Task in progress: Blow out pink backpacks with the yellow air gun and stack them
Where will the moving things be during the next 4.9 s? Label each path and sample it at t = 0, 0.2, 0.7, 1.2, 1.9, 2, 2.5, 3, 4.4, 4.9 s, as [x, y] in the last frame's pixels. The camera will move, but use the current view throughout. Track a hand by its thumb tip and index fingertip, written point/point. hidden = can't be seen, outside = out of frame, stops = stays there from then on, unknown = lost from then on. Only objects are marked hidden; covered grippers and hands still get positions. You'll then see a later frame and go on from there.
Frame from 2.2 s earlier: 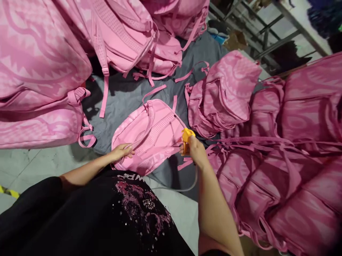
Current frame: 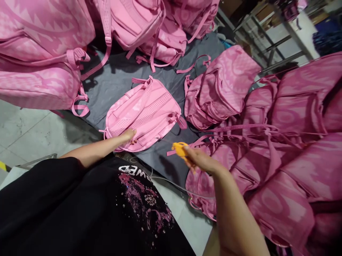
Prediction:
yellow air gun: [180, 149] [198, 132] [153, 164] [136, 158] [138, 159] [137, 155] [136, 153] [135, 158] [152, 174] [159, 168]
pink patterned backpack: [144, 114] [145, 114] [146, 113] [146, 112] [146, 111] [146, 110] [147, 112] [148, 112] [143, 112] [152, 111]
right hand: [187, 142]/[188, 156] [191, 132]/[188, 142] [153, 165]/[152, 170] [131, 160]/[134, 163] [132, 158]/[137, 161] [133, 157]/[137, 160] [132, 154]/[135, 156] [134, 160]/[133, 162] [149, 169]/[144, 173] [162, 168]/[155, 170]

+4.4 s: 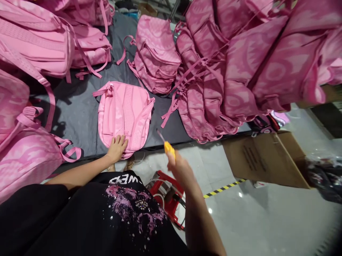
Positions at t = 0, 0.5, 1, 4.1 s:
yellow air gun: [169, 149] [169, 143] [160, 138] [137, 125]
pink patterned backpack: [125, 117] [132, 111] [132, 120] [130, 94]
left hand: [121, 150]/[129, 140] [128, 130]/[131, 126] [124, 157]/[125, 152] [133, 92]/[126, 99]
right hand: [164, 149]/[163, 154] [170, 141]/[167, 147] [161, 136]/[158, 141] [141, 121]/[134, 126]

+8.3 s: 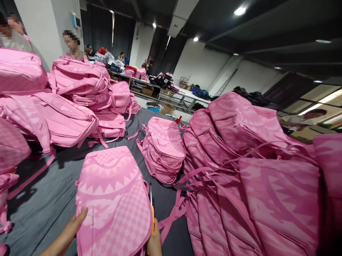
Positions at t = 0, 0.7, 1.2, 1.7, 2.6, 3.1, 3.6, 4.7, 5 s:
yellow air gun: [153, 219] [213, 139] [164, 144] [126, 147] [127, 197] [150, 208] [179, 223] [160, 224] outside
pink patterned backpack: [114, 201] [186, 113] [176, 131] [172, 129] stops
pink patterned backpack: [55, 121] [55, 121] [55, 121] [55, 121] [64, 124] [122, 208] [117, 210] [105, 219] [110, 218]
left hand: [88, 204]/[89, 204] [163, 111]/[164, 117] [160, 133]/[157, 129] [109, 143]/[105, 137] [97, 146]/[103, 145] [107, 184]/[111, 167] [85, 205]/[87, 195] outside/[105, 239] outside
right hand: [144, 219]/[144, 216] [201, 136]/[205, 136] unknown

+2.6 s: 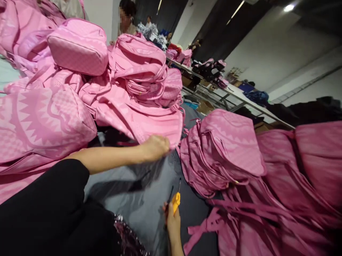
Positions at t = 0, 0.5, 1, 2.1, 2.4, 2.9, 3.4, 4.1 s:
yellow air gun: [176, 202] [203, 225] outside [221, 250] outside outside outside outside
pink patterned backpack: [136, 117] [165, 206] [161, 207] [161, 216] [161, 215] [174, 219] [170, 213] [179, 219]
left hand: [168, 151]/[169, 148] [155, 181]/[158, 165] [138, 195]/[137, 184] [147, 255]/[155, 231] outside/[155, 245] outside/[172, 241] [142, 201]/[142, 201] [150, 200]/[153, 215]

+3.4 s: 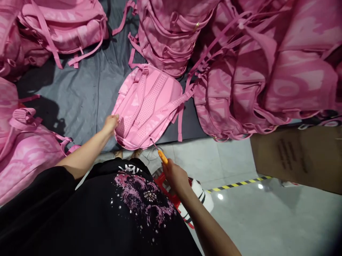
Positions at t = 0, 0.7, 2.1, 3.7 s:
yellow air gun: [162, 156] [159, 146] [150, 156] [149, 165]
pink patterned backpack: [149, 107] [154, 103] [152, 102] [135, 99]
left hand: [119, 114]/[120, 115] [124, 108]/[134, 115] [142, 135]/[145, 121] [139, 132]/[143, 123]
right hand: [164, 164]/[167, 166] [157, 151]/[160, 153] [145, 163]/[148, 164] [148, 169]/[149, 167]

